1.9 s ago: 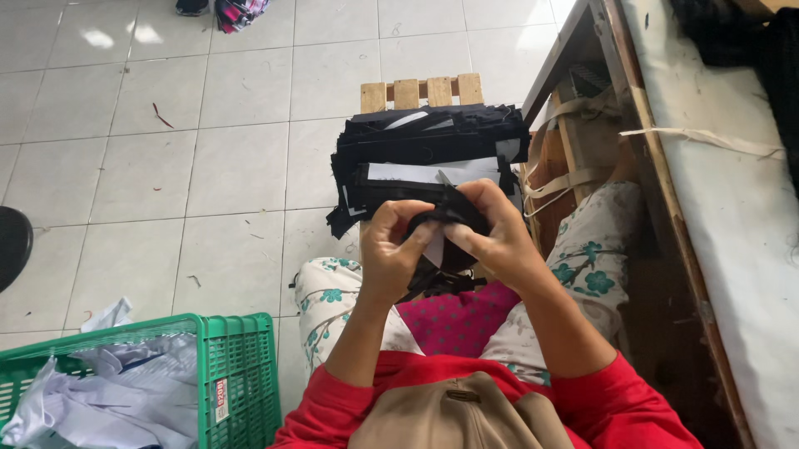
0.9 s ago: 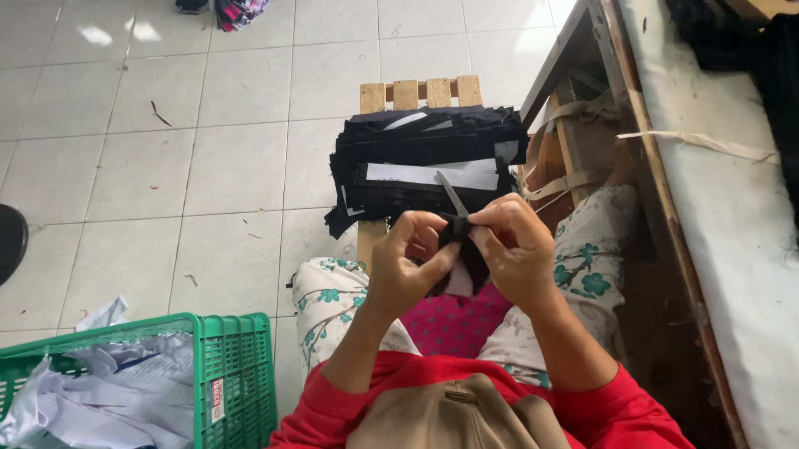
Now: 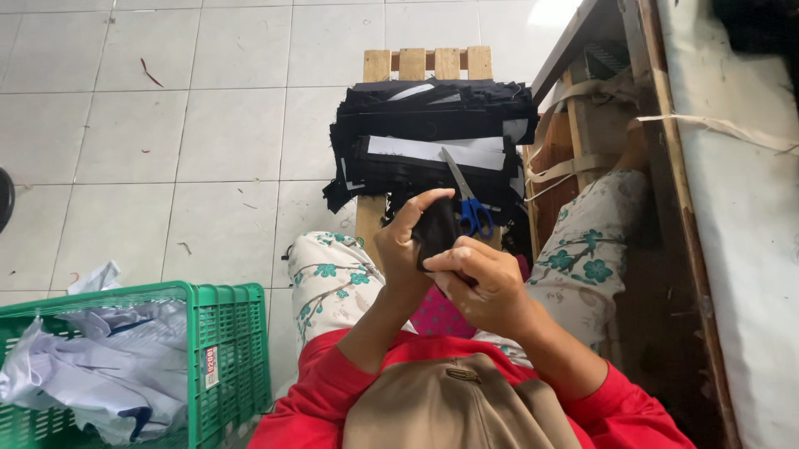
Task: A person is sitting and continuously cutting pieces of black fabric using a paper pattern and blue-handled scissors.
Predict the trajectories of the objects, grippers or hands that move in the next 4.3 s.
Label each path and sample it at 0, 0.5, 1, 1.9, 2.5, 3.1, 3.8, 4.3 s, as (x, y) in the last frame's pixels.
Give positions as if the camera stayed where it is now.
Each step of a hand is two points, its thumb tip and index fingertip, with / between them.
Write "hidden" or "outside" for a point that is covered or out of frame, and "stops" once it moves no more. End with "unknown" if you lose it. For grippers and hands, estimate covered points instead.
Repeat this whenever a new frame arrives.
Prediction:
black fabric collar piece: (436, 232) (456, 213) (403, 206) (465, 240) (457, 232) (473, 232) (458, 225) (448, 217)
left hand: (450, 216)/(451, 190) (457, 233)/(460, 199) (400, 177)/(385, 164) (457, 217)/(461, 190) (432, 199)/(465, 207) (469, 218)/(475, 215) (464, 216)/(470, 212) (455, 213)/(458, 199)
right hand: (434, 264)/(426, 264) (473, 203)/(470, 212) (459, 279)/(454, 280) (488, 198)/(470, 188) (466, 177)/(469, 199) (474, 166)/(478, 188) (450, 161)/(456, 181) (447, 155)/(443, 162)

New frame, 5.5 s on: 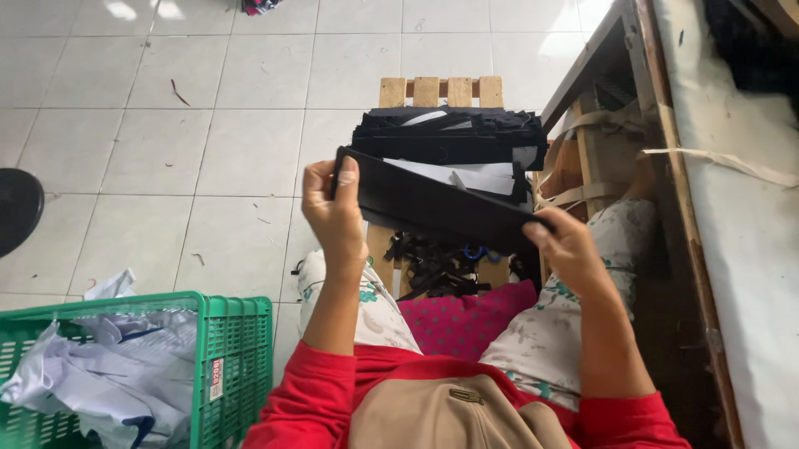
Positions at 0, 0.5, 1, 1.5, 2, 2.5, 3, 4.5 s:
black fabric collar piece: (439, 206) (501, 222) (469, 221) (467, 252) (492, 235) (483, 214) (718, 98) hidden
blue-handled scissors: (469, 247) (469, 247) (469, 247) (469, 247) (469, 247) (469, 247) (469, 247) (471, 205)
left hand: (346, 162)/(343, 168) (492, 218)/(488, 194) (456, 198)/(457, 176) (457, 203)/(457, 222) (474, 252)/(461, 259) (391, 222)/(392, 214) (383, 220)/(391, 197) (376, 250)/(382, 240)
right hand: (529, 228)/(528, 223) (512, 180)/(502, 195) (483, 202)/(485, 184) (470, 215)/(469, 205) (514, 211)/(512, 191) (589, 193)/(590, 184) outside (465, 225)/(483, 205)

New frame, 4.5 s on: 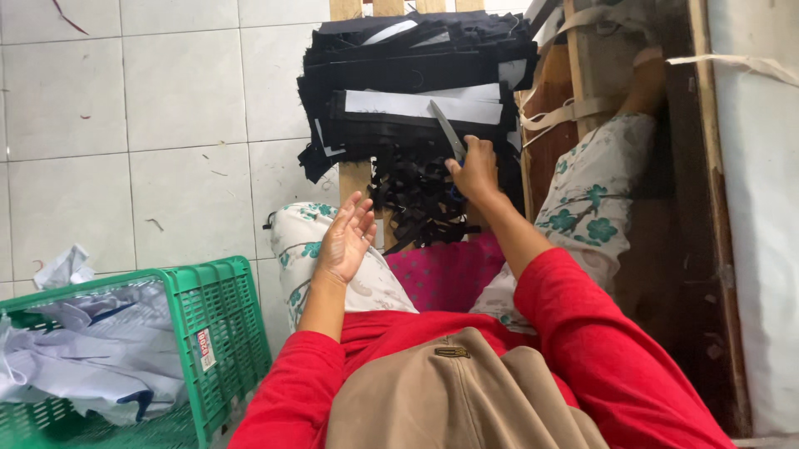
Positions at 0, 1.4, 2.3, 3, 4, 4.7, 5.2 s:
blue-handled scissors: (456, 143) (459, 214) (459, 214) (454, 200) (452, 215) stops
black fabric piece with white strip: (421, 115) (409, 169) (395, 155) (386, 156) (380, 156) (381, 157) (378, 151)
left hand: (352, 207)/(357, 193) (386, 179)/(343, 140) (399, 159)/(397, 150) (399, 166)/(396, 161) (424, 169)/(395, 143) (427, 172)/(402, 147) (420, 159)/(396, 137)
right hand: (448, 163)/(466, 138) (414, 155)/(405, 151) (435, 157)/(439, 174) (467, 221)/(474, 211) (464, 270)/(443, 257) (453, 259)/(448, 261) (444, 255)/(453, 265)

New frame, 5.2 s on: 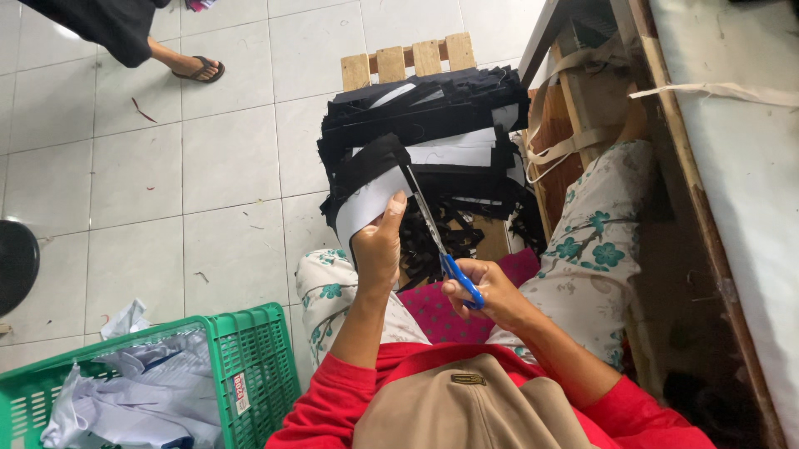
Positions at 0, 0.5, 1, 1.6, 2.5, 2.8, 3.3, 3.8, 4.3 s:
blue-handled scissors: (438, 243) (445, 216) (444, 213) (447, 208) (454, 211) (466, 199) (519, 172) (558, 104) (536, 105)
black fabric piece with white strip: (370, 193) (388, 176) (388, 162) (395, 173) (397, 178) (399, 181) (403, 197) (445, 190) (455, 193)
left hand: (405, 196)/(385, 180) (426, 196)/(405, 177) (410, 166)/(392, 152) (428, 172)/(408, 154) (434, 186)/(414, 167) (436, 190)/(418, 171) (333, 163)/(338, 161) (422, 171)/(425, 196) (473, 269)/(486, 263)
right hand: (439, 282)/(449, 291) (441, 253)/(445, 261) (438, 254)/(448, 264) (439, 249)/(443, 257) (442, 248)/(445, 259) (447, 236)/(452, 252) (465, 224)/(478, 215) (511, 159)/(504, 158) (464, 172)/(481, 155)

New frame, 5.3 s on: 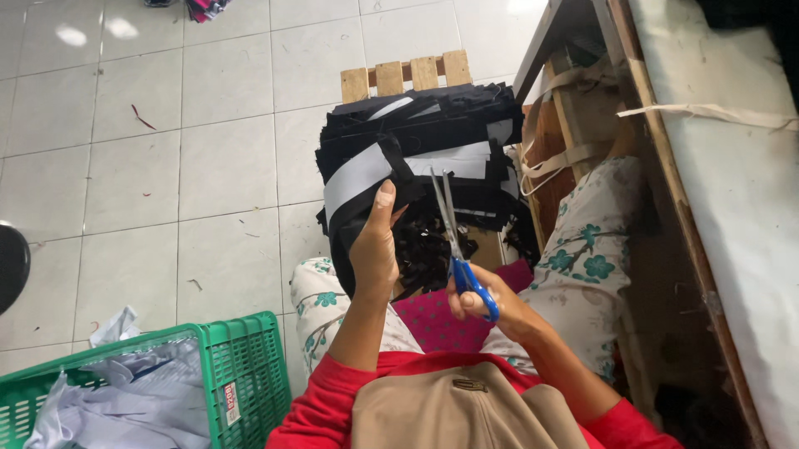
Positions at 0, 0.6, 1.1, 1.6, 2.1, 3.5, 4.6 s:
blue-handled scissors: (454, 247) (444, 257) (444, 266) (449, 260) (450, 259) (451, 231) (387, 216)
black fabric piece with white strip: (357, 193) (367, 205) (363, 205) (378, 214) (387, 222) (389, 222) (384, 212)
left hand: (392, 193)/(392, 187) (411, 210)/(404, 200) (402, 204)/(397, 197) (426, 216)/(415, 209) (433, 226)/(422, 221) (429, 218)/(425, 219) (363, 193)/(354, 187)
right hand: (456, 298)/(445, 287) (440, 304)/(440, 302) (435, 304)/(445, 308) (434, 297)/(444, 303) (436, 295)/(446, 301) (433, 258)/(450, 270) (458, 235)/(462, 242)

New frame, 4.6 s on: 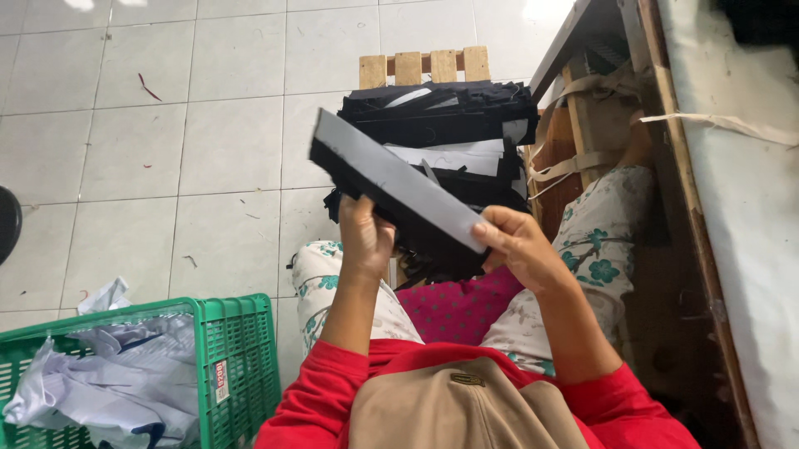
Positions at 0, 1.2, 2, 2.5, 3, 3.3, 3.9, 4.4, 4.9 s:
black fabric piece with white strip: (402, 197) (431, 228) (437, 211) (437, 209) (460, 221) (450, 223) (450, 233) (437, 238) (463, 251)
left hand: (383, 175)/(374, 170) (443, 206)/(436, 201) (457, 233)/(449, 226) (436, 204)/(425, 189) (455, 230)/(448, 209) (433, 229)/(438, 198) (440, 221)/(433, 208) (439, 208)/(439, 209) (458, 238)/(458, 216)
right hand: (474, 225)/(476, 233) (452, 247)/(438, 232) (458, 184)/(458, 196) (431, 222)/(431, 228) (463, 214)/(463, 189) (464, 236)/(458, 202) (465, 245)/(459, 220) (479, 231)/(465, 214) (485, 195)/(479, 203)

